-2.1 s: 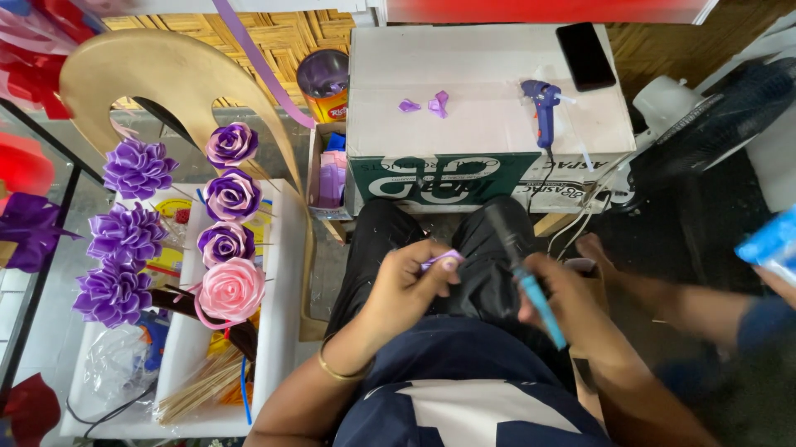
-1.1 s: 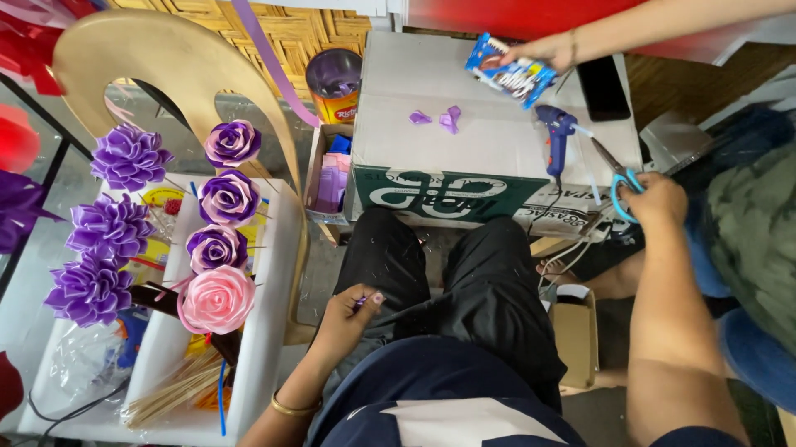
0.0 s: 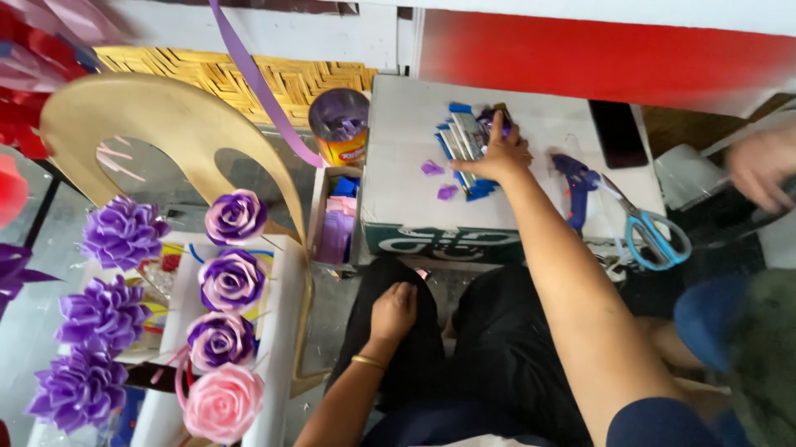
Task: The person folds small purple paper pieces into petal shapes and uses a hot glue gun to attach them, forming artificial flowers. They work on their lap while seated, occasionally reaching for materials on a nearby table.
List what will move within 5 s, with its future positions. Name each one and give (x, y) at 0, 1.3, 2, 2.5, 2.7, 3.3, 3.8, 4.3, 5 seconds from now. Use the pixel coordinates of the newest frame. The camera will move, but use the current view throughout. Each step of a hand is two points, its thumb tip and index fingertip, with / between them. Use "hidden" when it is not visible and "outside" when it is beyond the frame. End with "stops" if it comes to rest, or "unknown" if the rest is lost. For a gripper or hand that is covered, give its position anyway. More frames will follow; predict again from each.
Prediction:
blue Goya chocolate bar: (453, 159) (453, 159) (453, 159) (453, 159) (453, 159) (453, 159) (447, 160) (457, 159) (433, 122)
brown Snickers bar: hidden (477, 129) (482, 112) (486, 111) (485, 112) (486, 110) (485, 128) stops
right hand: (448, 165)/(501, 114) (460, 164)/(476, 150) (485, 127)/(490, 134) (489, 127)/(496, 130) (490, 128)/(496, 132) (495, 125)/(501, 129) (460, 193)/(476, 181) (481, 178)/(485, 173) (460, 147)/(464, 146)

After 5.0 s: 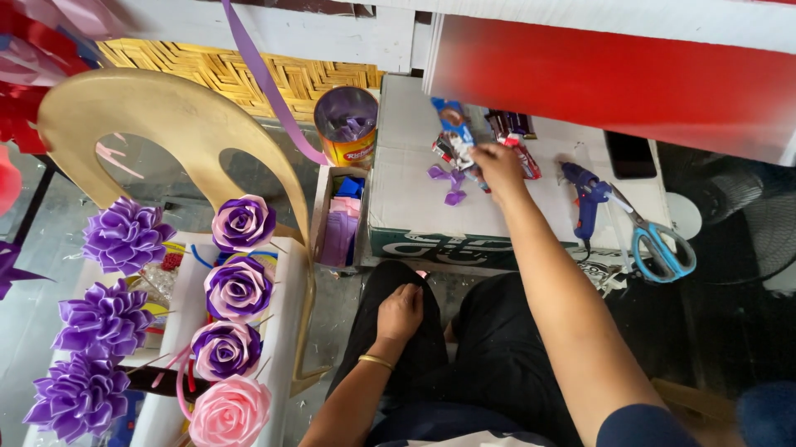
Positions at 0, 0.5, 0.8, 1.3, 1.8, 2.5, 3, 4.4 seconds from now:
red and silver chocolate bar: (455, 159) (455, 159) (455, 159) (455, 159) (454, 163) (437, 123) stops
red and silver chocolate bar: (524, 158) (490, 133) (496, 160) (493, 127) (485, 125) stops
right hand: (472, 150)/(475, 149) (499, 142)/(510, 138) (495, 167)/(515, 156) (497, 119)/(505, 113) (463, 185)/(474, 171) (450, 126)/(470, 122) (495, 143)/(506, 141) (444, 168)/(440, 164)

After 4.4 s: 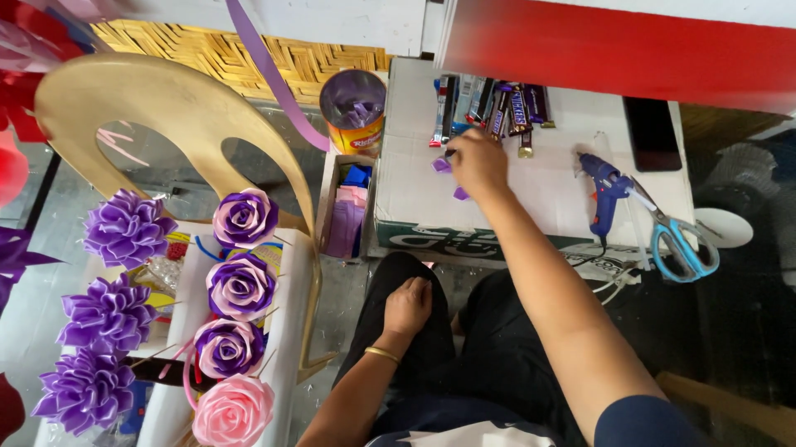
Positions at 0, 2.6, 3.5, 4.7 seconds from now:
small folded purple petal: hidden (473, 336) (508, 369) (491, 137)
left hand: (430, 285)/(425, 287) (468, 332)/(469, 295) (478, 347)/(485, 337) (381, 307)/(395, 309)
right hand: (455, 155)/(451, 150) (699, 349)/(690, 325) (502, 349)/(510, 366) (502, 148)/(503, 140)

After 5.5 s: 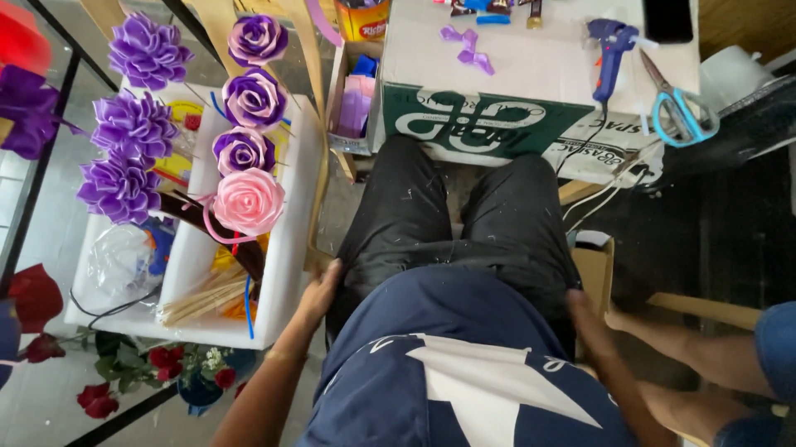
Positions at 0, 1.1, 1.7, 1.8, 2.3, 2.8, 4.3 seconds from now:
left hand: (341, 261)/(325, 262) (399, 183)/(402, 192) (451, 244)/(439, 252) (447, 231)/(438, 248) (427, 282)/(415, 235) (428, 282)/(428, 241) (479, 93)/(485, 55)
right hand: (567, 299)/(568, 293) (591, 200)/(593, 201) (518, 261)/(522, 281) (559, 272)/(547, 286) (506, 250)/(535, 229) stops

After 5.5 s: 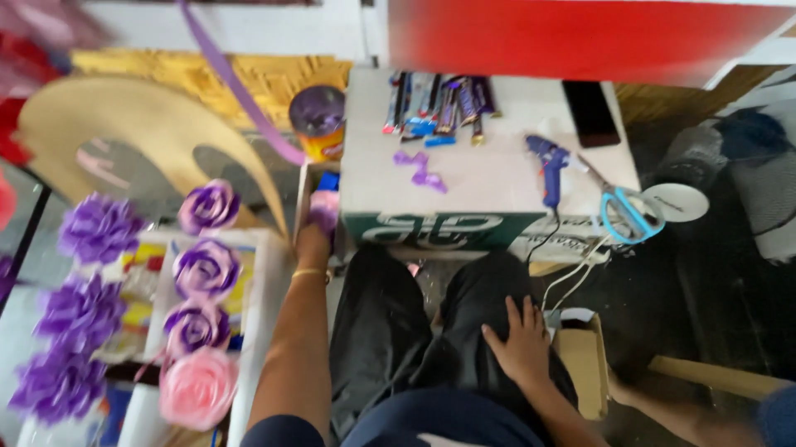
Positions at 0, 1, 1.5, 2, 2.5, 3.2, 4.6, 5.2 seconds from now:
purple ribbon piece: hidden (335, 236) (448, 374) (444, 383) (447, 392) (451, 382) (465, 370) (486, 367)
left hand: (318, 235)/(323, 238) (331, 244)/(330, 232) (449, 379)/(453, 390) (437, 378)/(440, 384) (440, 368)/(446, 377) (438, 370)/(444, 378) (447, 365)/(452, 368) (464, 366)/(468, 361)
right hand: (485, 327)/(509, 298) (481, 324)/(506, 297) (464, 364)/(459, 334) (456, 372)/(456, 363) (473, 383)/(450, 375) (459, 369)/(459, 369) (476, 359)/(472, 354) (483, 342)/(486, 346)

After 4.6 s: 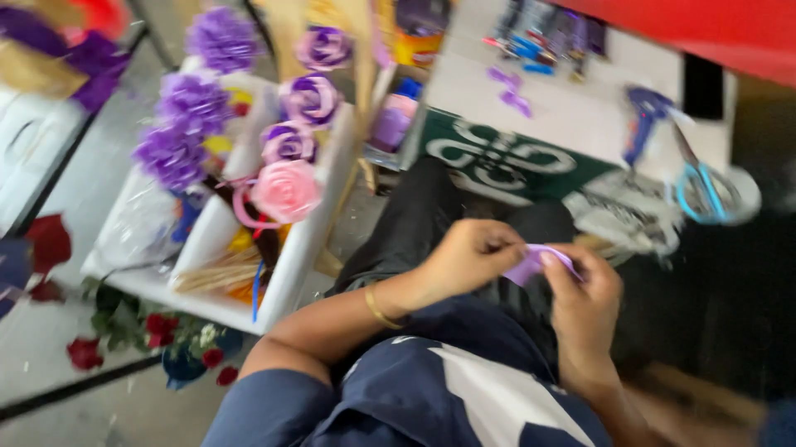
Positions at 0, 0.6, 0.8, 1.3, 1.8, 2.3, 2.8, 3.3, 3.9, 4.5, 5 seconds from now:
purple ribbon piece: (537, 261) (557, 265) (557, 266) (513, 250) (518, 263) (521, 262) (516, 285) (533, 266) (546, 242) (533, 252) (531, 246)
left hand: (524, 250)/(527, 254) (541, 253)/(543, 253) (539, 252)/(541, 252) (517, 234)/(519, 236) (522, 243)/(521, 251) (523, 243)/(524, 249) (510, 266)/(510, 267) (510, 264)/(514, 273) (525, 255)/(527, 250) (517, 252)/(527, 250) (515, 252)/(523, 246)
right hand: (550, 255)/(546, 252) (559, 246)/(562, 249) (550, 247)/(554, 247) (479, 273)/(522, 230) (522, 253)/(524, 262) (526, 250)/(524, 261) (514, 273)/(516, 278) (530, 275)/(525, 268) (549, 252)/(549, 274) (578, 239)/(577, 241) (628, 136)/(644, 148)

